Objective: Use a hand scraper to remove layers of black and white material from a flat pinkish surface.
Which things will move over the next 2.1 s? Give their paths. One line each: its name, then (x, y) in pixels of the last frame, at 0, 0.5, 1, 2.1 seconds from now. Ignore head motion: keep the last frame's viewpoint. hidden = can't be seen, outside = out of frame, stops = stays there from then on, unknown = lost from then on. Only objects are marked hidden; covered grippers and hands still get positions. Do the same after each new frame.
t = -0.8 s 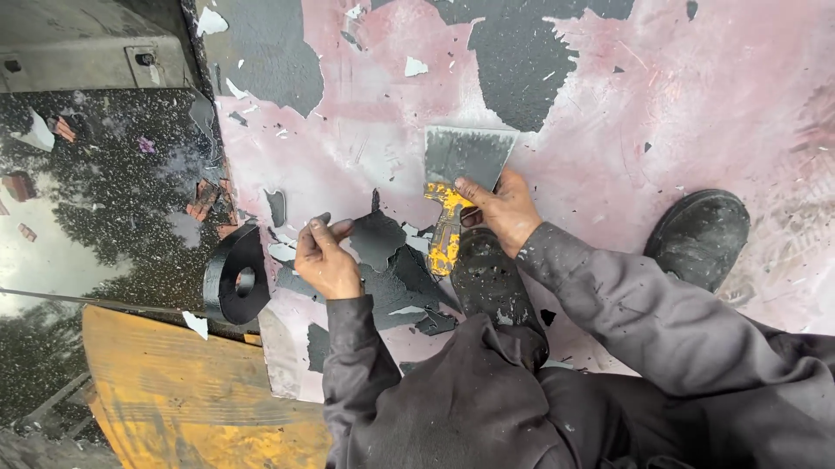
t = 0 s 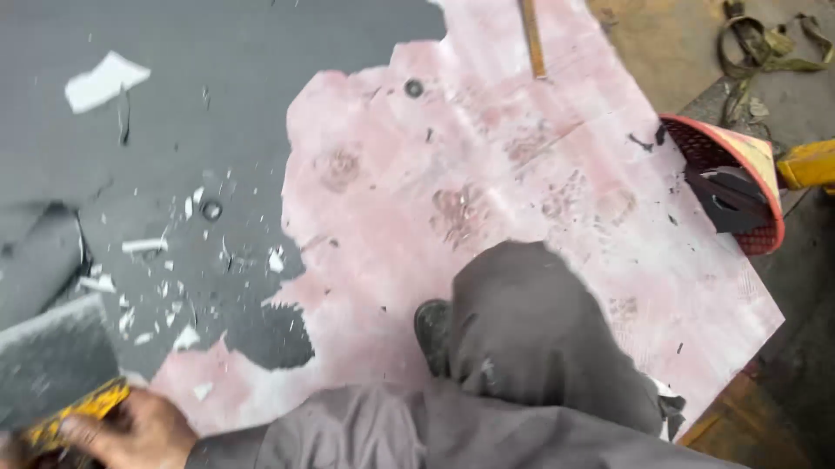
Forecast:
hand scraper with yellow handle: (63, 397) (47, 357) (32, 319) (192, 347)

